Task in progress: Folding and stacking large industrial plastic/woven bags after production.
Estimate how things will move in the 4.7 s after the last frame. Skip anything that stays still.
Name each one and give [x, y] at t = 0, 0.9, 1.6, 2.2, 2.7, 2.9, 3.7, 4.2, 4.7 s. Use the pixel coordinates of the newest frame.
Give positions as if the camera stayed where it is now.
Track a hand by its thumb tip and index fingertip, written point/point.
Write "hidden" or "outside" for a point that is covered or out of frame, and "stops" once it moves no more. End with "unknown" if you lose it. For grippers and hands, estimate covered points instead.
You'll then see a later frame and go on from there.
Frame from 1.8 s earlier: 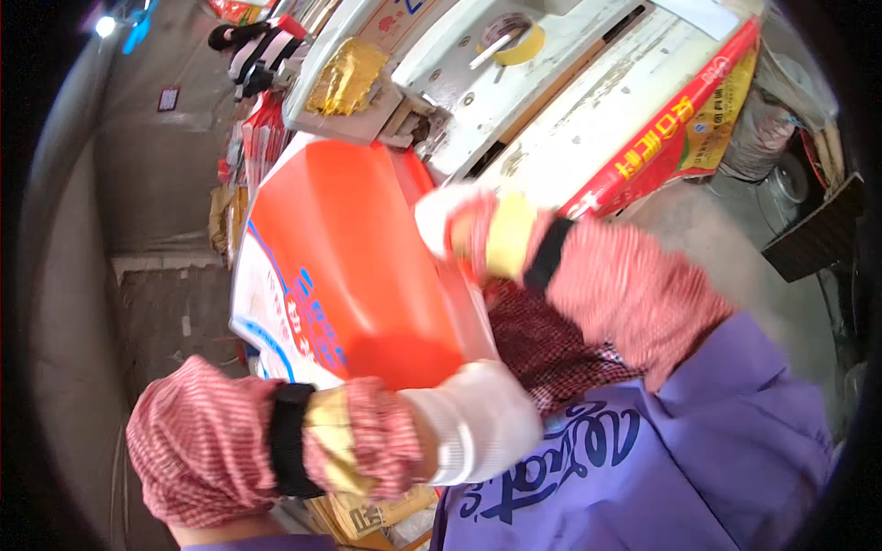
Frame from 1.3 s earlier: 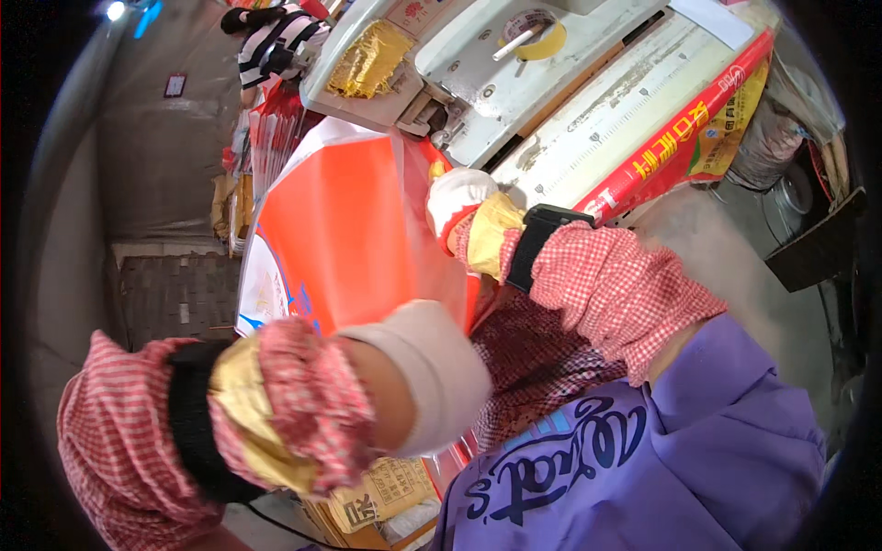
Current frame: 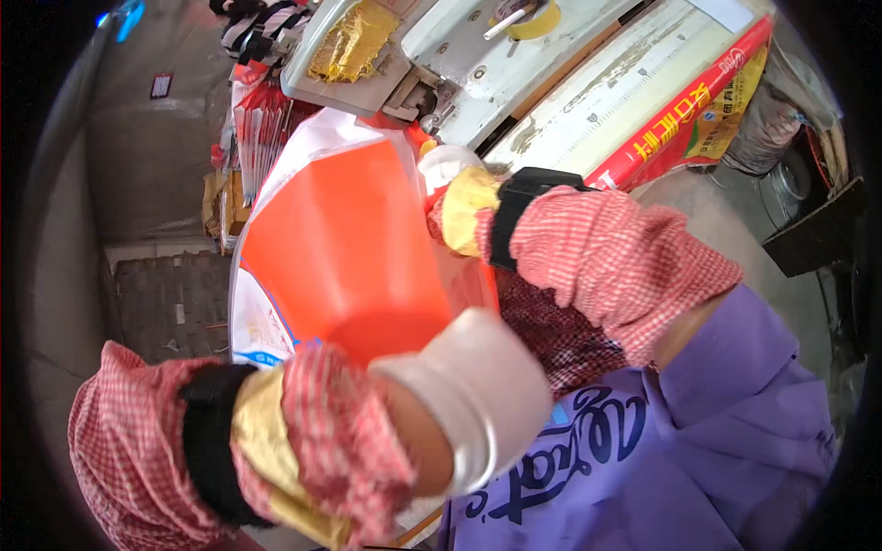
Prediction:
red and white woven bag with clear liner: [345, 255] [318, 161] [313, 207] [306, 219] [225, 209] [228, 219] [263, 319] [354, 351] [328, 389]
left hand: [472, 416]/[453, 412] [437, 332]/[393, 299] [466, 310]/[509, 286] [465, 351]/[464, 342] [372, 164]/[373, 160] [327, 276]/[321, 272] [341, 349]/[334, 330] [338, 432]/[334, 426] [426, 453]/[433, 437]
right hand: [439, 191]/[444, 172] [429, 207]/[442, 209] [415, 211]/[424, 196] [457, 183]/[466, 180] [410, 195]/[405, 166] [413, 188]/[406, 165] [436, 215]/[425, 214] [287, 363]/[276, 351] [427, 275]/[400, 248]

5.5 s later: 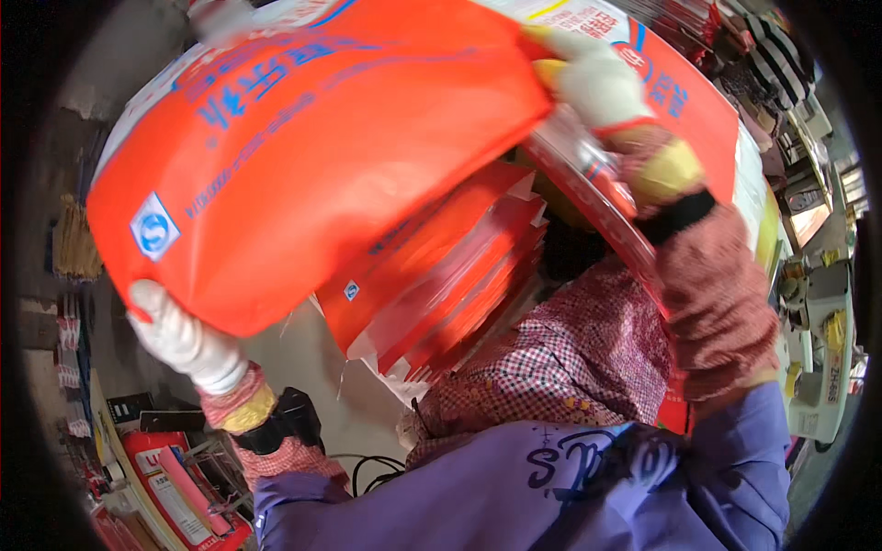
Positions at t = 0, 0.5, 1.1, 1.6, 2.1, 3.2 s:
red and white woven bag with clear liner: [310, 117] [391, 237] [409, 217] [482, 292] stops
red and white woven bag with clear liner: [655, 83] [655, 83] [655, 83] [655, 83] [647, 84] [613, 77]
left hand: [160, 273]/[173, 254] [390, 358]/[396, 373] [390, 346]/[365, 348] [726, 246]/[709, 229] [713, 244]/[714, 237] [719, 272]/[713, 271]
right hand: [546, 69]/[536, 44] [527, 233]/[532, 236] [545, 223]/[559, 212] [592, 332]/[585, 312] [750, 306]/[729, 291] [749, 265]/[735, 273]

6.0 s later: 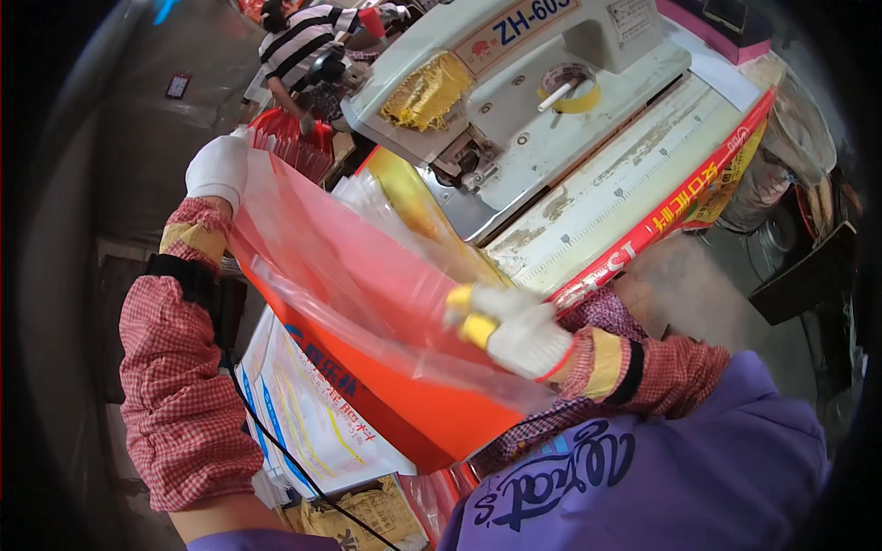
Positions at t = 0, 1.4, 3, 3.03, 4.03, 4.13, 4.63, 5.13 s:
red and white woven bag with clear liner: [358, 365] [455, 350] [401, 233] [408, 233] [408, 227] [392, 225] [374, 271] [394, 335]
left hand: [244, 140]/[237, 147] [425, 181]/[424, 172] [489, 367]/[477, 335] [477, 390]/[464, 357] [410, 374]/[436, 336] [382, 356]/[389, 334] [414, 455]/[402, 450] [440, 307]/[418, 264]
right hand: [464, 340]/[454, 317] [597, 342]/[589, 331] [465, 234]/[469, 233] [465, 235]/[468, 232] [491, 245]/[490, 227] [479, 236]/[483, 227] [469, 216]/[482, 219] [471, 197]/[490, 208]

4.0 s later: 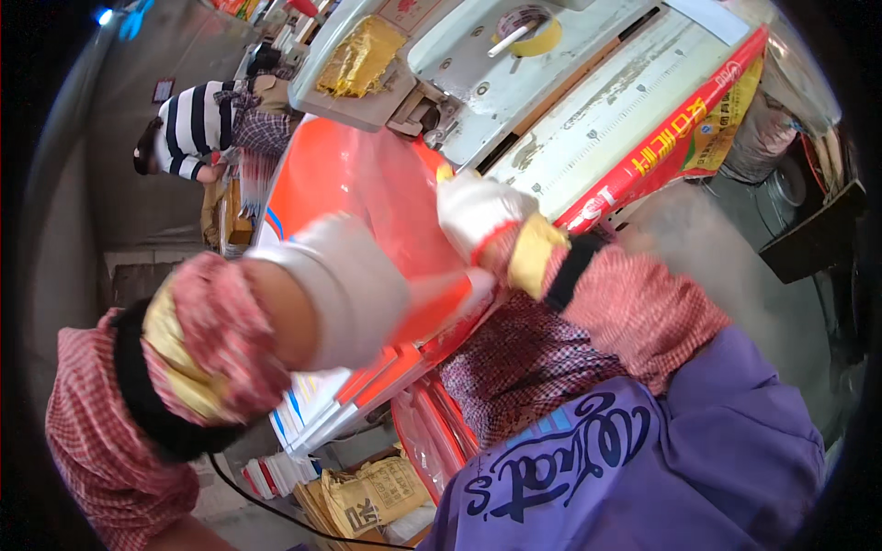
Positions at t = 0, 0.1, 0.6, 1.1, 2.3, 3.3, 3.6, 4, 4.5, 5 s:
red and white woven bag with clear liner: [358, 200] [343, 197] [337, 227] [363, 277] [344, 220] [280, 199] [241, 217] [232, 282] [256, 326] [264, 429]
left hand: [358, 344]/[386, 304] [333, 328]/[342, 306] [367, 422]/[358, 418] [379, 275]/[359, 235] [519, 348]/[529, 335] [444, 209]/[436, 209] [363, 192]/[360, 191] [151, 314]/[140, 293] [319, 343]/[320, 340] [337, 447]/[352, 427]
right hand: [457, 206]/[456, 187] [445, 198]/[450, 188] [438, 179]/[452, 181] [436, 160]/[456, 168] [394, 195]/[409, 219] [446, 174]/[447, 166] [417, 216]/[408, 179] [371, 219]/[373, 212] [424, 271]/[403, 263] [310, 295]/[292, 283]

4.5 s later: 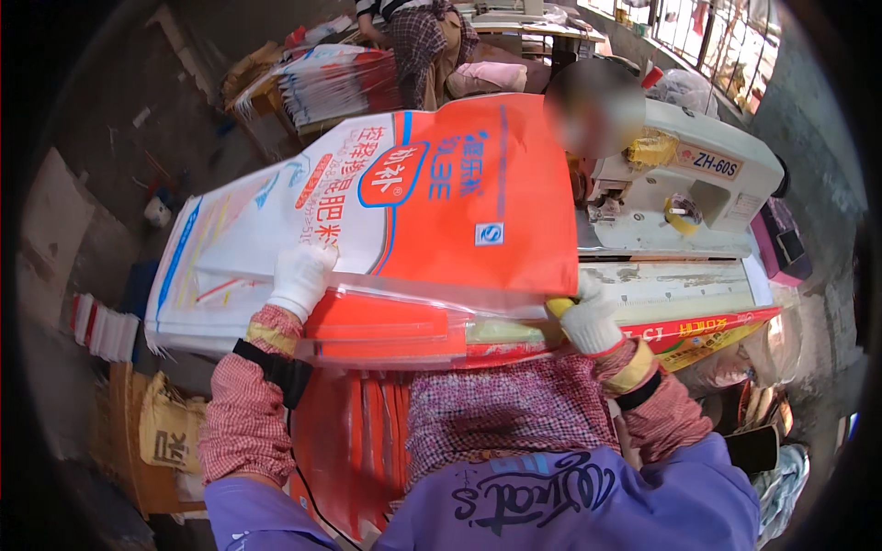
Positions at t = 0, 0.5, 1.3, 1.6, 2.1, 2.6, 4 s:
red and white woven bag with clear liner: [393, 186] [304, 302] [174, 419] [226, 452] [312, 439] [301, 448] [403, 472]
red and white woven bag with clear liner: [331, 314] [331, 314] [331, 314] [331, 314] [331, 314] [331, 314] [357, 245]
left hand: [321, 259]/[325, 257] [259, 380]/[283, 368] [199, 492]/[192, 481] [312, 530]/[323, 526] [392, 529]/[392, 530] [387, 514]/[393, 524] [450, 342]/[449, 336]
right hand: [552, 290]/[545, 272] [501, 225]/[482, 197] [311, 319]/[299, 298] [309, 369]/[317, 365] [375, 374]/[387, 367] [380, 371]/[392, 359] [504, 286]/[490, 296]

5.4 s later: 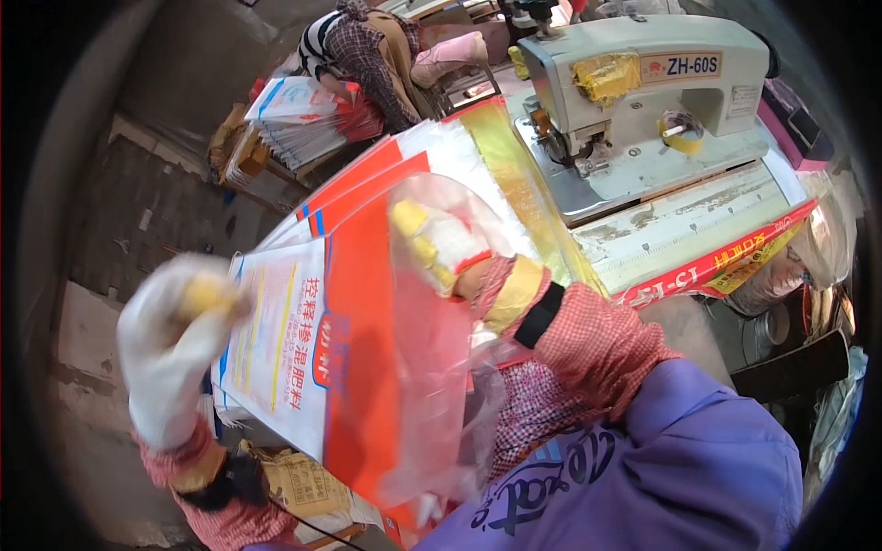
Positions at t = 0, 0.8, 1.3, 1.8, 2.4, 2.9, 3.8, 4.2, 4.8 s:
red and white woven bag with clear liner: [338, 337] [343, 341] [399, 300] [411, 298] [402, 339] [478, 334] [477, 303] [454, 259] [431, 254]
left hand: [240, 309]/[247, 285] [359, 142]/[350, 147] [429, 18]/[417, 20] [456, 32]/[447, 34] [446, 73]/[444, 67] [516, 148]/[520, 145] [478, 108]/[480, 104] [543, 152]/[538, 143] [659, 249]/[641, 256]
right hand: [394, 231]/[396, 210] [382, 291]/[380, 280] [540, 344]/[526, 325] [601, 262]/[604, 218] [518, 257]/[504, 237] [635, 317]/[626, 311] [584, 268]/[589, 253] [570, 206]/[568, 199] [559, 204]/[557, 198]

